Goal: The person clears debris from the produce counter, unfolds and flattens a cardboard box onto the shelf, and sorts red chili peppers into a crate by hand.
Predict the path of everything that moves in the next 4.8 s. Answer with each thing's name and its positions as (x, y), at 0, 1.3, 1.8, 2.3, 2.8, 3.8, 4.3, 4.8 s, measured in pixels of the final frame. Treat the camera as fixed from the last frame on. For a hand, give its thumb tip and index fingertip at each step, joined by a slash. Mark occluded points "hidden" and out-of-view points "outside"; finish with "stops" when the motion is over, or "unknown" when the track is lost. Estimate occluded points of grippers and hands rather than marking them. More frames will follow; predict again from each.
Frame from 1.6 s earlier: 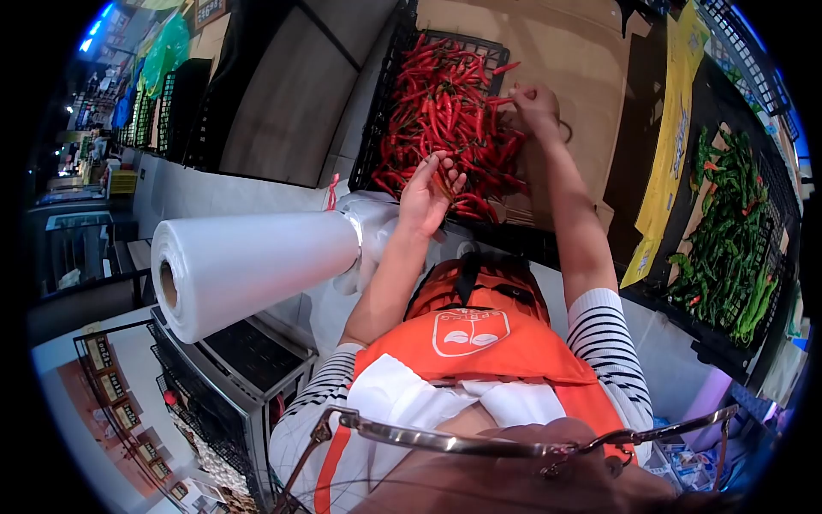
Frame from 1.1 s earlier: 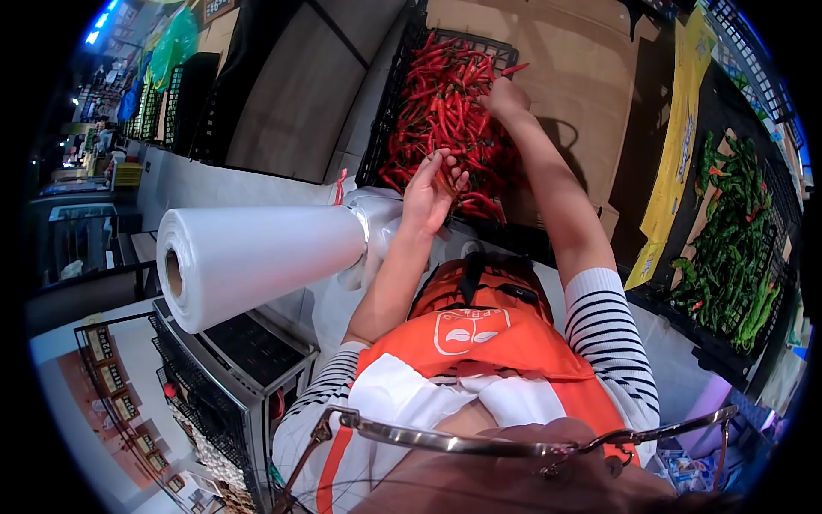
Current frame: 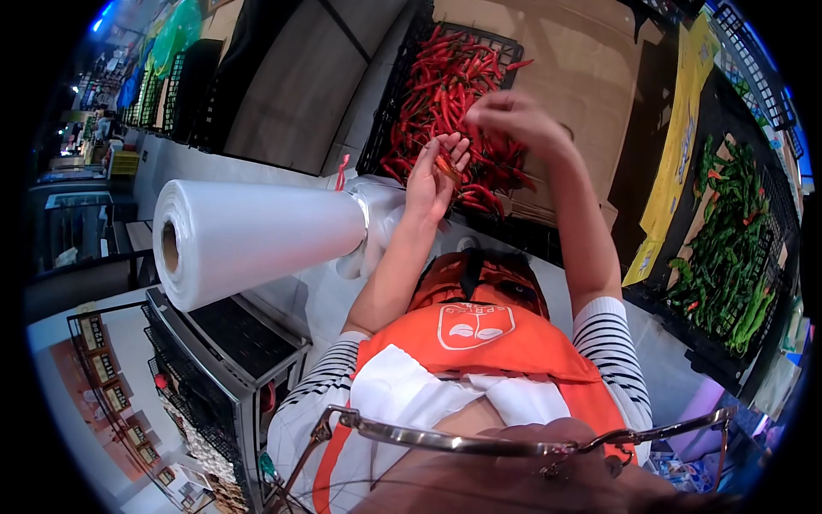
small bunch of red chili peppers: (446, 167) (458, 214) (424, 252) (430, 268) (392, 316) (399, 308) (406, 302) (415, 291)
left hand: (430, 142)/(445, 137) (454, 200)/(463, 189) (421, 248)/(427, 233) (432, 266)/(436, 251) (396, 315)/(396, 305) (401, 308)/(402, 296) (407, 302)/(407, 288) (420, 294)/(421, 281)
right hand: (472, 116)/(471, 121) (476, 214)/(472, 182) (486, 166)/(509, 115) (447, 49)/(442, 32) (461, 162)/(436, 159) (462, 37)/(444, 35) (436, 118)/(439, 110) (430, 142)/(394, 127)

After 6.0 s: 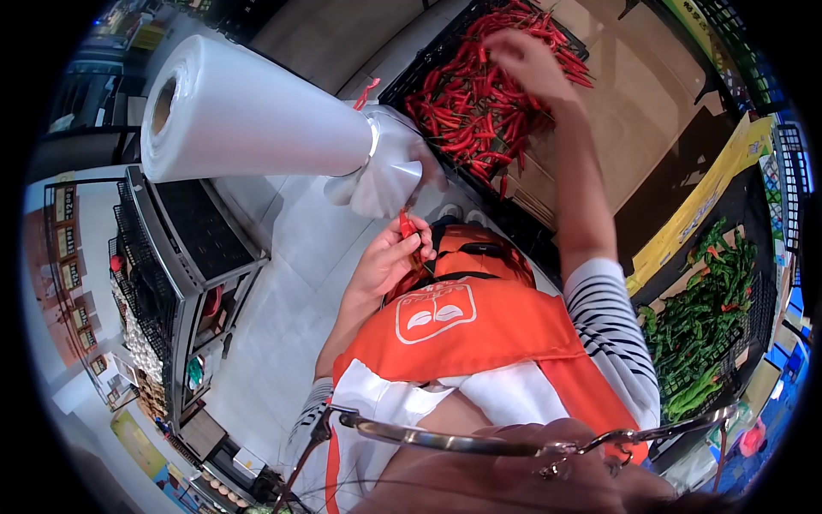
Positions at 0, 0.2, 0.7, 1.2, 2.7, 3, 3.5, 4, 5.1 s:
small bunch of red chili peppers: (410, 235) (411, 228) (413, 231) (413, 226) (448, 194) (445, 184) (454, 193) (435, 208) (422, 227)
pile of red chili peppers: (495, 90) (495, 81) (502, 80) (494, 86) (500, 69) stops
single red chili pepper: hidden hidden hidden hidden hidden (515, 104) (458, 196) (439, 214) (426, 238)
left hand: (414, 239)/(422, 227) (417, 235)/(423, 223) (419, 239)/(426, 225) (419, 233)/(427, 221) (455, 197)/(469, 182) (452, 176)/(467, 168) (452, 168)/(462, 171) (435, 189)/(447, 187) (429, 214)/(438, 214)
right hand: (495, 56)/(488, 45) (474, 150)/(454, 117) (480, 151)/(463, 123) (508, 74)/(523, 67) (500, 101)/(509, 97) (524, 112)/(526, 118) (525, 190)/(528, 177) (538, 178)/(543, 171) (475, 96)/(457, 86)

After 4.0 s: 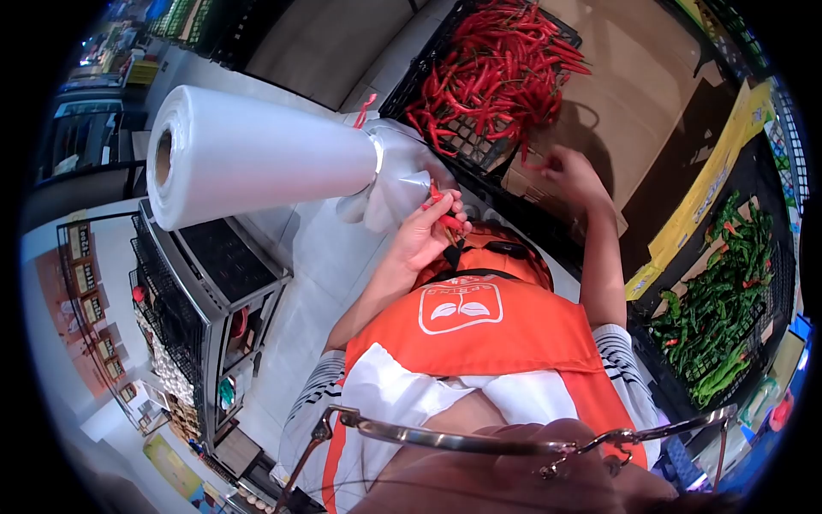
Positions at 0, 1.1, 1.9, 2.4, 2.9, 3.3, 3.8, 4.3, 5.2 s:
small bunch of red chili peppers: (446, 217) (435, 237) (436, 234) (437, 233) (439, 232) (439, 231) (455, 232) (457, 229) (463, 231)
single red chili pepper: (451, 222) (440, 248) (442, 246) (444, 245) (446, 243) (447, 244) (462, 244) (462, 241) (468, 244)
left hand: (444, 198)/(455, 195) (440, 224)/(449, 223) (441, 222)/(451, 221) unknown
right hand: (546, 174)/(551, 166) (474, 98)/(454, 90) (451, 151)/(432, 138) (463, 93)/(453, 85) (514, 66)/(540, 45) (468, 82)/(506, 51) (455, 75)/(471, 49) (554, 78)/(565, 66) (497, 60)/(514, 42)

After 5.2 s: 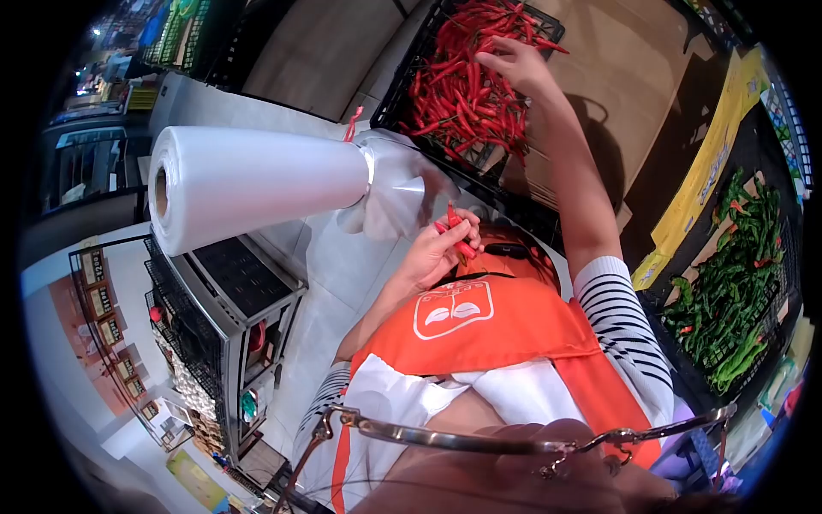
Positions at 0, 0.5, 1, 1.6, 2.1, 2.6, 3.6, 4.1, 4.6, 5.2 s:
small bunch of red chili peppers: (457, 234) (464, 231) (458, 235) (460, 232) (457, 237) (448, 250) (441, 226) (447, 221) (423, 222) (415, 213)
pile of red chili peppers: (473, 80) (470, 77) (472, 75) (478, 65) (475, 71) (464, 88) (470, 76) (471, 73) (451, 77) (451, 77)
single red chili pepper: (464, 247) (470, 244) (465, 248) (467, 246) (465, 251) (456, 264) (447, 241) (450, 235) (431, 237) hidden
left hand: (462, 222)/(474, 222) (471, 217)/(482, 217) (465, 223)/(477, 221) (468, 223)/(478, 221) (465, 230)/(473, 226) (452, 238)/(465, 235) (449, 216)/(461, 214) (457, 214)/(467, 214) (433, 212)/(445, 211) (429, 207)/(440, 206)
right hand: (479, 59)/(495, 39) (496, 150)/(508, 115) (480, 66)/(472, 43) (421, 105)/(434, 72) (443, 110)/(441, 78) (461, 45)/(476, 38) (510, 135)/(529, 105) (504, 145)/(524, 124) (509, 134)/(517, 122) outside

